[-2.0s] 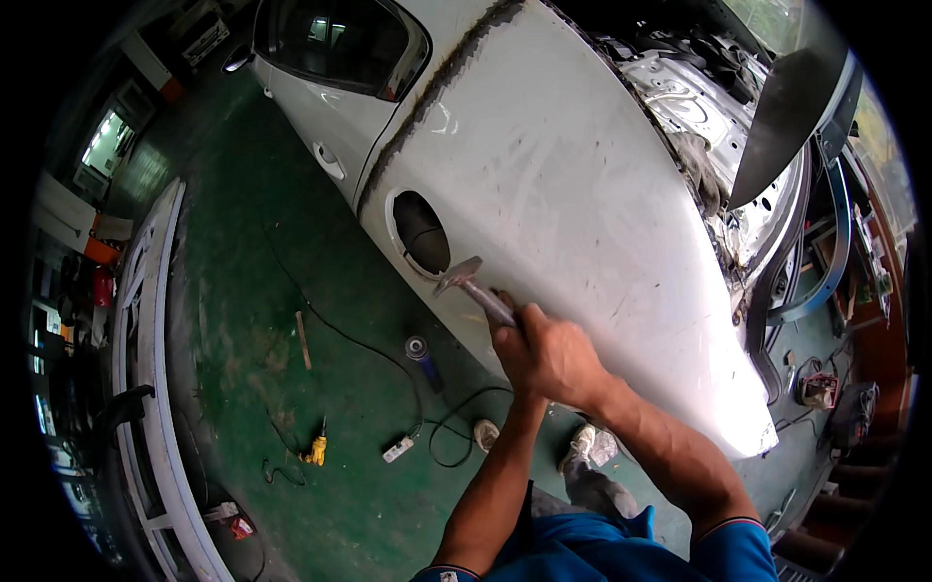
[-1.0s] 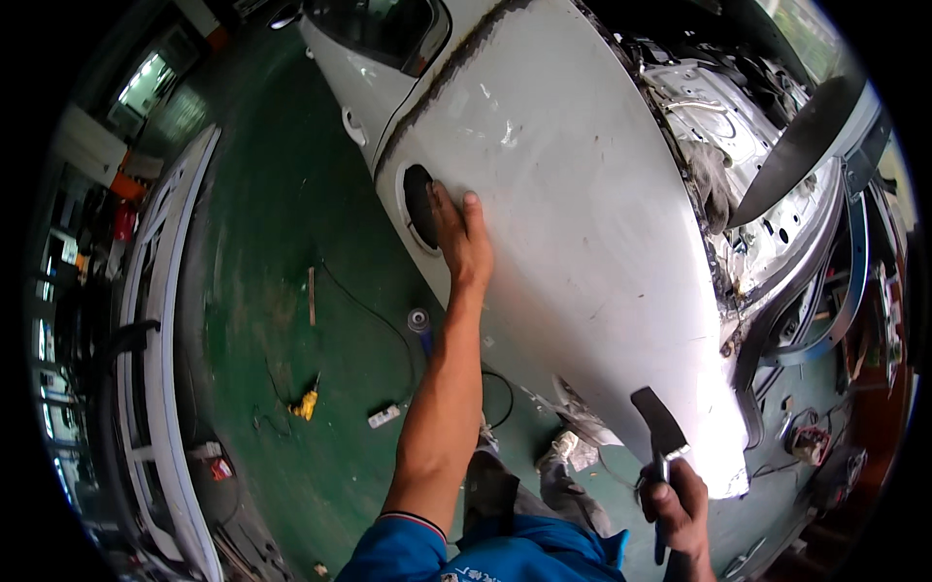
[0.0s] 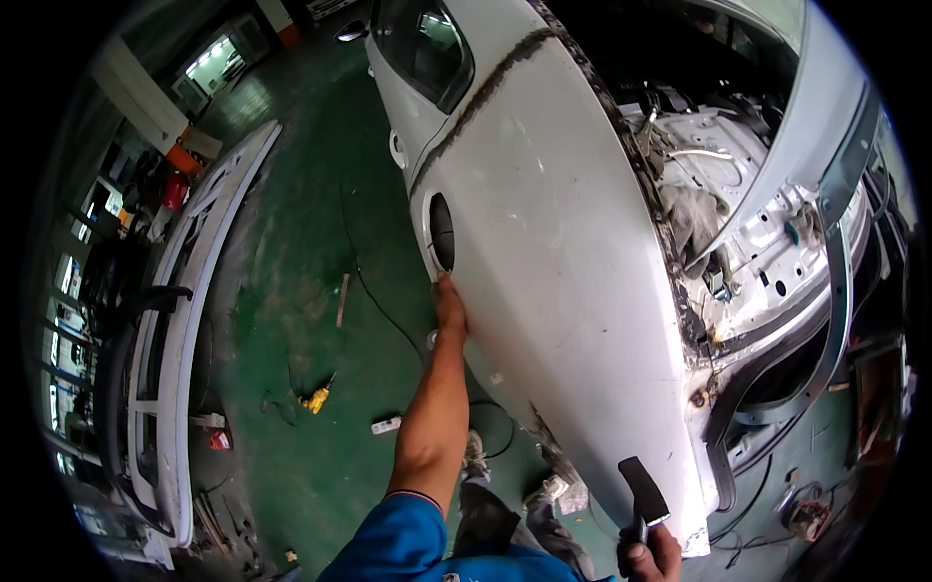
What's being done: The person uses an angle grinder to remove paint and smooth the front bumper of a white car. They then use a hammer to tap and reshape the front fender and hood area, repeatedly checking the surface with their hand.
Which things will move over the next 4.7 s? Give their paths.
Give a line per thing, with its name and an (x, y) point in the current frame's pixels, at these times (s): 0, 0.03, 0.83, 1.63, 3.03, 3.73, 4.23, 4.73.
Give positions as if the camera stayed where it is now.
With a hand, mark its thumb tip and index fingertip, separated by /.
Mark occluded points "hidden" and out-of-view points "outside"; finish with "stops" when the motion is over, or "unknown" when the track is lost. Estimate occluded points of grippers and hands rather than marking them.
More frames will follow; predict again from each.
metal body hammer with dark handle: (641, 524) (642, 525) (596, 497) (553, 501) (352, 544) (297, 440) (347, 409) (400, 271)
left hand: (445, 273)/(454, 279) (445, 271)/(455, 280) (531, 295)/(493, 275) (511, 279)/(480, 261) (495, 224)/(523, 234) (490, 242)/(520, 252) (463, 253)/(473, 258) (438, 266)/(435, 279)
right hand: (634, 544)/(623, 534) (634, 544)/(624, 534) (588, 522)/(588, 508) (537, 514)/(547, 509) (347, 539)/(340, 539) (300, 436)/(293, 433) (335, 397)/(343, 405) (361, 269)/(378, 273)

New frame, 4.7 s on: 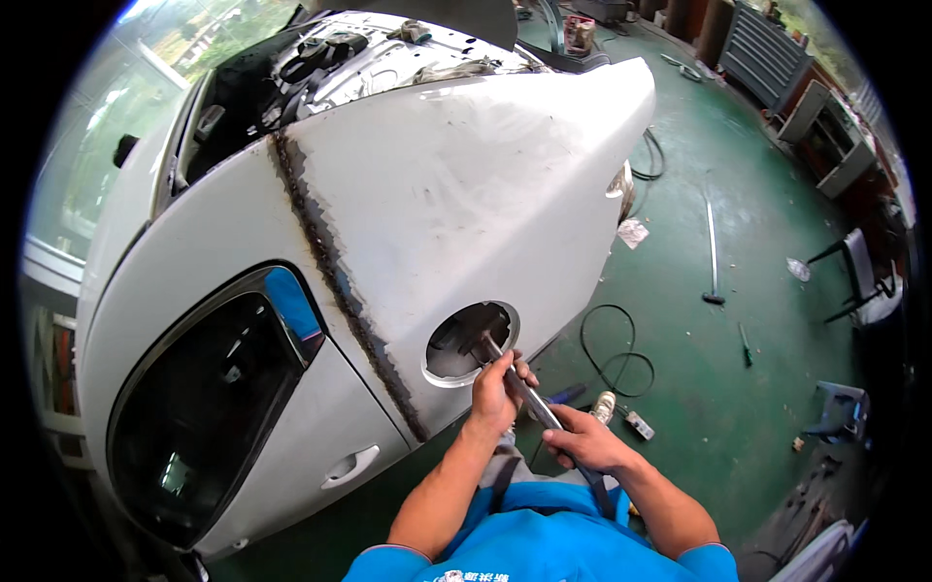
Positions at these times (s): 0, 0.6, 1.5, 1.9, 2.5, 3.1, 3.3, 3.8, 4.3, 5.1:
metal body hammer with dark handle: (527, 393) (482, 359) (477, 356) (477, 352) (474, 350) (473, 347) (475, 348) (472, 348) (474, 348) (474, 358)
left hand: (506, 353)/(519, 355) (495, 334)/(495, 337) (492, 339)/(489, 343) (495, 335)/(492, 335) (492, 335)/(490, 335) (489, 335)/(487, 337) (492, 337)/(490, 338) (492, 339)/(488, 338) (492, 341)/(490, 340) (449, 339)/(468, 286)
right hand: (545, 433)/(537, 419) (471, 406)/(478, 415) (463, 404)/(473, 412) (464, 400)/(470, 408) (464, 390)/(470, 390) (461, 388)/(466, 392) (463, 388)/(468, 389) (464, 390)/(470, 389) (463, 389)/(469, 386) (468, 403)/(474, 410)

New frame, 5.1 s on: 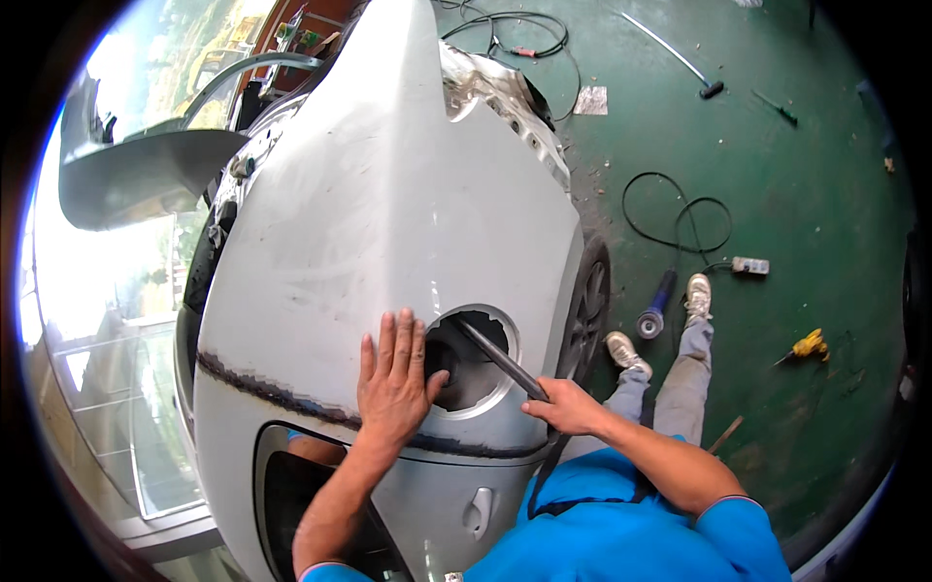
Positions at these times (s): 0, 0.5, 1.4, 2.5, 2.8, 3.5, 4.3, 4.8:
left hand: (444, 374)/(416, 322) (459, 245)/(435, 185) (443, 212)/(414, 151) (499, 343)/(498, 336) (489, 331)/(490, 330) (488, 331)/(488, 333) (482, 323)/(483, 329) (482, 319)/(487, 329)
right hand: (524, 406)/(540, 405) (521, 414)/(533, 412) (525, 419)/(537, 417) (519, 396)/(532, 388) (517, 392)/(528, 384) (517, 393)/(528, 384) (507, 388)/(519, 379) (517, 399)/(524, 378)

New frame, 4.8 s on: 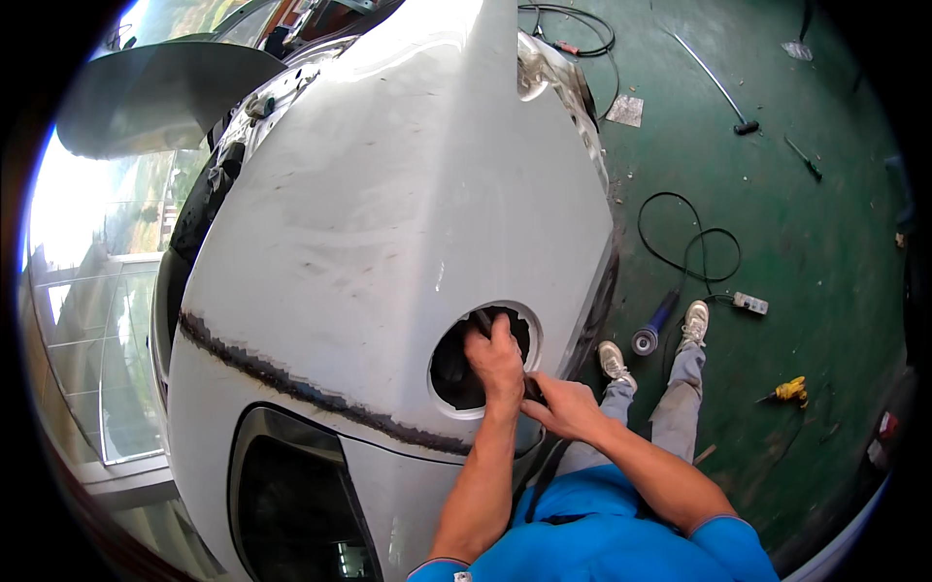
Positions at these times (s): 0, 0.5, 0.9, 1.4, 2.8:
metal body hammer with dark handle: (502, 354) (523, 361) stops
right hand: (523, 404)/(532, 383) (607, 395)/(616, 377) (600, 410)/(610, 392) (605, 414)/(616, 396) (603, 422)/(614, 405)

